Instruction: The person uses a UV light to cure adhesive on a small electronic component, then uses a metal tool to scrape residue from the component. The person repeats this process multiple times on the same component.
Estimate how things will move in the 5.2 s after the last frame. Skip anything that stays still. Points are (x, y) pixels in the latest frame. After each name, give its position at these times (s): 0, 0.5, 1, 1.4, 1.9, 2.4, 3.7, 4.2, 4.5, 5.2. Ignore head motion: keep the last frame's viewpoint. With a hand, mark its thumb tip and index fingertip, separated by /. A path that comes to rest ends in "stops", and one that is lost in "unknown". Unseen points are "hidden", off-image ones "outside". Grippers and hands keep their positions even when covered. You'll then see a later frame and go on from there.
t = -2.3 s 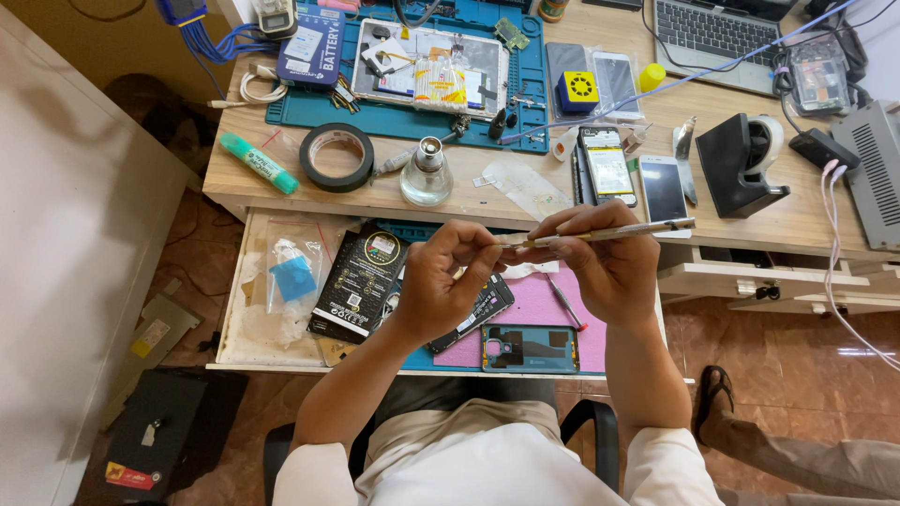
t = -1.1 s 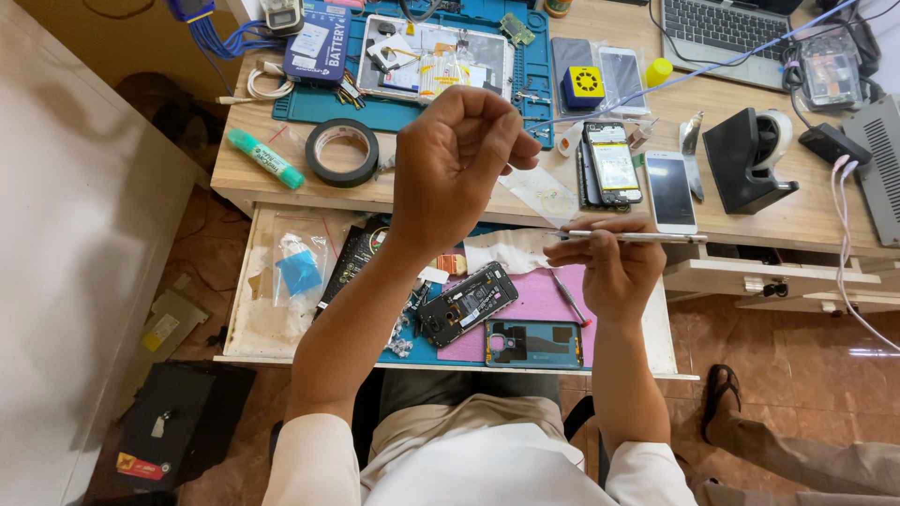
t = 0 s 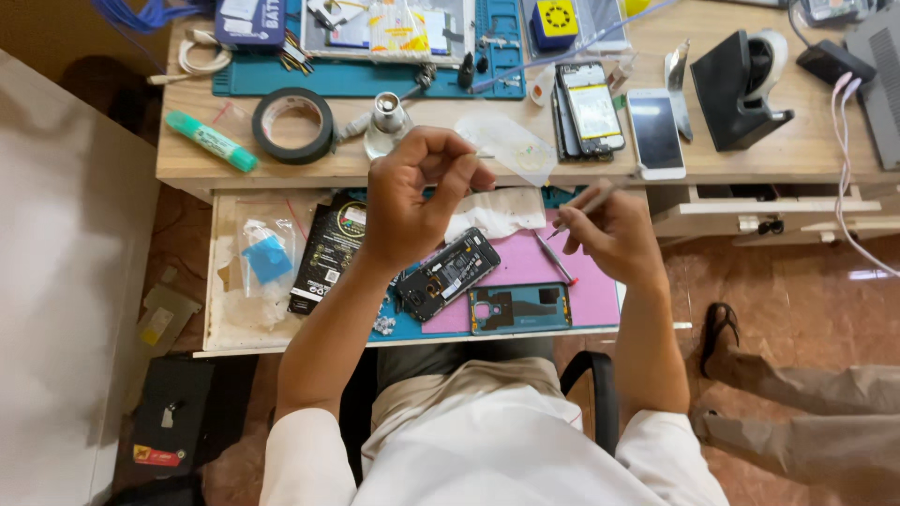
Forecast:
blue and yellow cube UV lamp: (554, 22) (554, 22) (554, 22) (552, 18) outside (402, 220) (406, 222) (408, 224) stops
slim silver metal scalpel tool: (593, 202) (568, 238) (568, 242) stops
tiny thin electronic component: (482, 155) (469, 203) (441, 194) (435, 194) (427, 195) (437, 218) stops
left hand: (475, 162)/(474, 158) (461, 202)/(462, 204) (431, 196)/(433, 193) (430, 196)/(430, 198) (417, 197)/(420, 196) (442, 218)/(443, 218) (443, 213)/(447, 208) stops
right hand: (558, 212)/(563, 219) (577, 255)/(586, 250) (512, 180)/(512, 172) (554, 10)/outside (514, 26)/outside (483, 213)/(432, 176) (484, 227)/(423, 123) stops

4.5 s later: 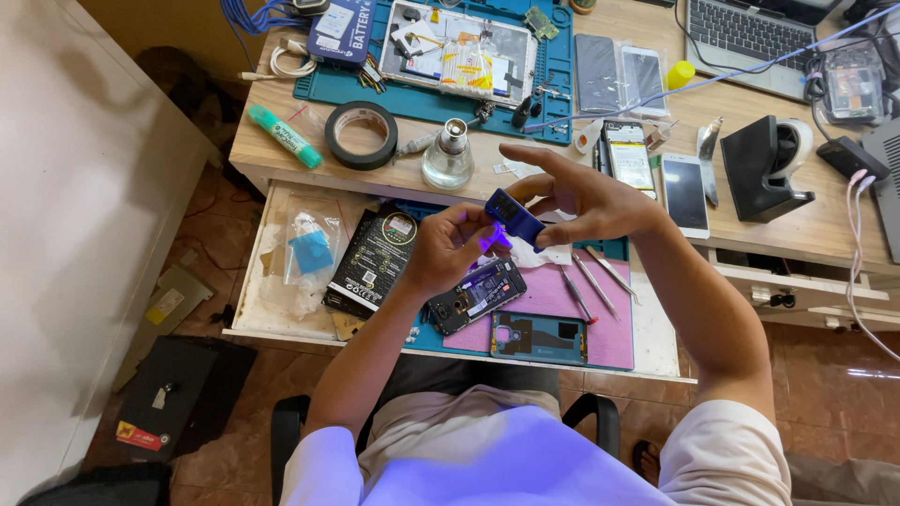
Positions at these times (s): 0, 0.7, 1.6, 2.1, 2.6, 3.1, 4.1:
right hand: (538, 250)/(498, 148) (538, 251)/(499, 148) (535, 252)/(497, 150) (535, 251)/(494, 151) (535, 251)/(495, 150) (536, 252)/(495, 153) (535, 248)/(498, 198)

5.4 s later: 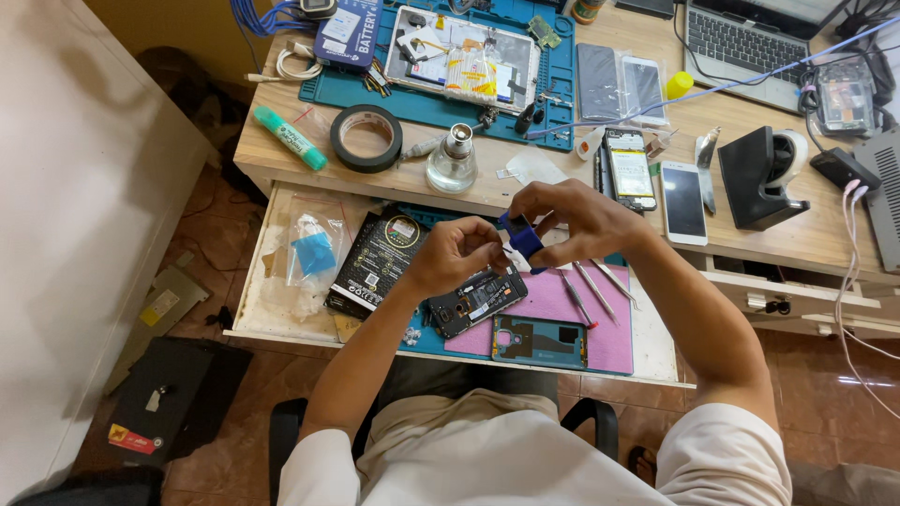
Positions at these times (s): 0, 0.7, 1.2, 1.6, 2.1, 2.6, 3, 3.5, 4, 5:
blue and yellow cube UV lamp: (522, 239) (601, 95) (613, 91) stops
tiny thin electronic component: (503, 243) (474, 226) (488, 233) (506, 246) (519, 259) (524, 252) (524, 250) (528, 245) (535, 249) (513, 224)
left hand: (501, 250)/(505, 246) (466, 231)/(468, 227) (485, 238)/(483, 231) (498, 250)/(497, 247) (506, 258)/(512, 245) (514, 252)/(517, 239) (516, 252)/(520, 243) (518, 249)/(520, 241) (522, 249)/(532, 241) (509, 221)/(509, 220)
right hand: (535, 264)/(506, 215) (592, 94)/(621, 82) (513, 239)/(507, 217) (514, 252)/(511, 250) (531, 259)/(524, 263) (526, 259)/(525, 250) (533, 252)/(531, 251) (533, 252)/(539, 262) (544, 254)/(568, 255) (590, 308)/(593, 302)

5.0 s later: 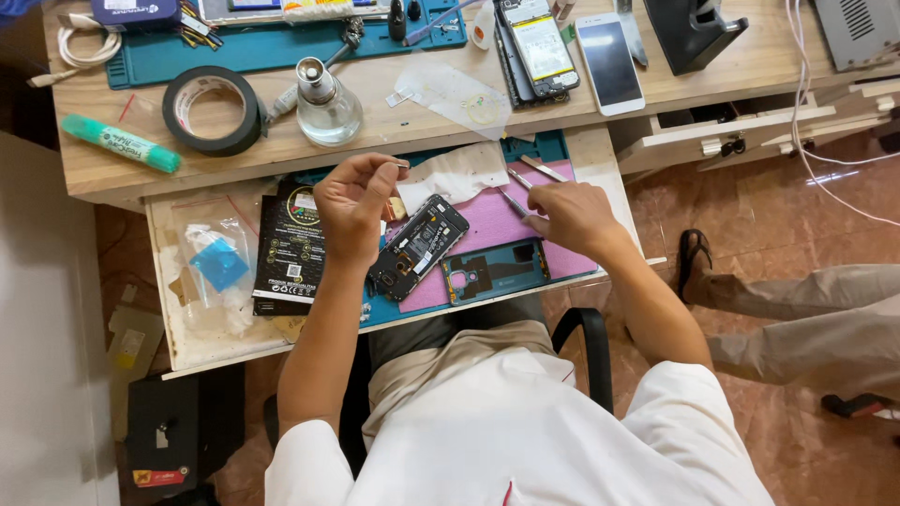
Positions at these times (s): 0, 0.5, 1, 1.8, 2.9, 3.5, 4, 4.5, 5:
slim silver metal scalpel tool: (529, 187) (548, 172) (513, 86) (505, 80) (487, 109) (466, 95) (478, 144) (485, 174) (482, 177)
tiny thin electronic component: (402, 164) (384, 167) (386, 170) (387, 169) (374, 155) (376, 158) (395, 196) (405, 214) (407, 214)
left hand: (395, 162)/(397, 161) (375, 165)/(379, 163) (379, 169)/(383, 167) (380, 171)/(384, 166) (362, 165)/(369, 151) (362, 169)/(370, 156) (382, 203)/(386, 191) (389, 224)/(395, 211) (391, 222)/(398, 213)
right hand: (532, 217)/(534, 208) (561, 185)/(562, 176) (487, 91)/(491, 86) (478, 80)/(484, 87) (486, 109)/(473, 104) (458, 96)/(443, 93) (460, 156)/(449, 150) (466, 190)/(455, 182) (461, 193)/(452, 184)

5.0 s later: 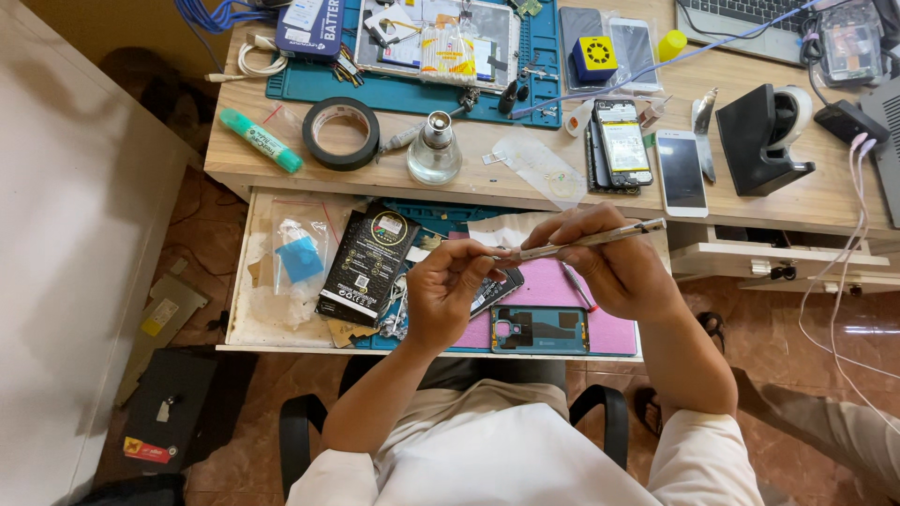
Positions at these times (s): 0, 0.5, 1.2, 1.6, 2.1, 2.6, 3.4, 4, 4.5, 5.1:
blue and yellow cube UV lamp: (593, 59) (593, 59) (593, 59) (593, 59) (593, 59) (593, 59) (593, 59) (593, 59) (596, 43) (520, 194)
slim silver metal scalpel tool: (582, 242) (583, 241) (583, 239) (632, 227) (609, 255) (611, 283) (608, 288) (611, 299) stops
tiny thin electronic component: (499, 257) (501, 256) (501, 256) (502, 249) (530, 111) (579, 83) (622, 87) (501, 191) (490, 190) (500, 209)
left hand: (485, 260)/(491, 254) (485, 261)/(491, 254) (487, 260)/(493, 254) (490, 253)/(496, 247) (521, 119)/(520, 101) (566, 105)/(561, 88) (604, 104)/(602, 85) (493, 194)/(492, 187) (484, 196)/(484, 188) (499, 214)/(502, 211)
right hand: (566, 250)/(557, 241) (567, 249)/(558, 241) (568, 248)/(558, 237) (624, 230)/(610, 220) (604, 281)/(614, 275) (607, 294)/(618, 292) (609, 300)/(619, 295) (609, 97)/(622, 84) (590, 53)/(604, 27) (539, 218)/(502, 170)

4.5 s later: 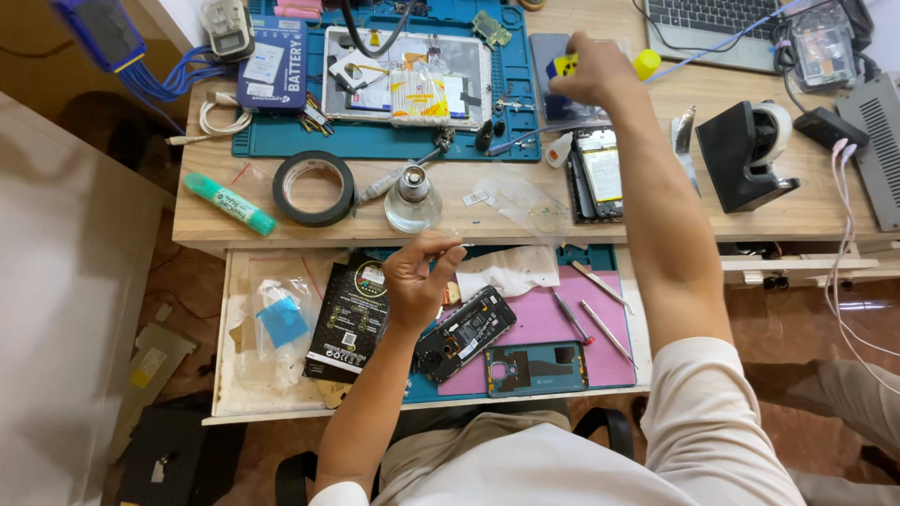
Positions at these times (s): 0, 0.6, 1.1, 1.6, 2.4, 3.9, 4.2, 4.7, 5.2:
blue and yellow cube UV lamp: (564, 74) (494, 267) (485, 273) stops
tiny thin electronic component: (467, 245) (479, 263) (479, 270) stops
left hand: (461, 251)/(460, 243) (478, 268)/(481, 265) stops
right hand: (559, 84)/(571, 55) (518, 281)/(476, 230) (513, 288)/(465, 212) (517, 293)/(464, 213) (514, 287)/(467, 206) stops

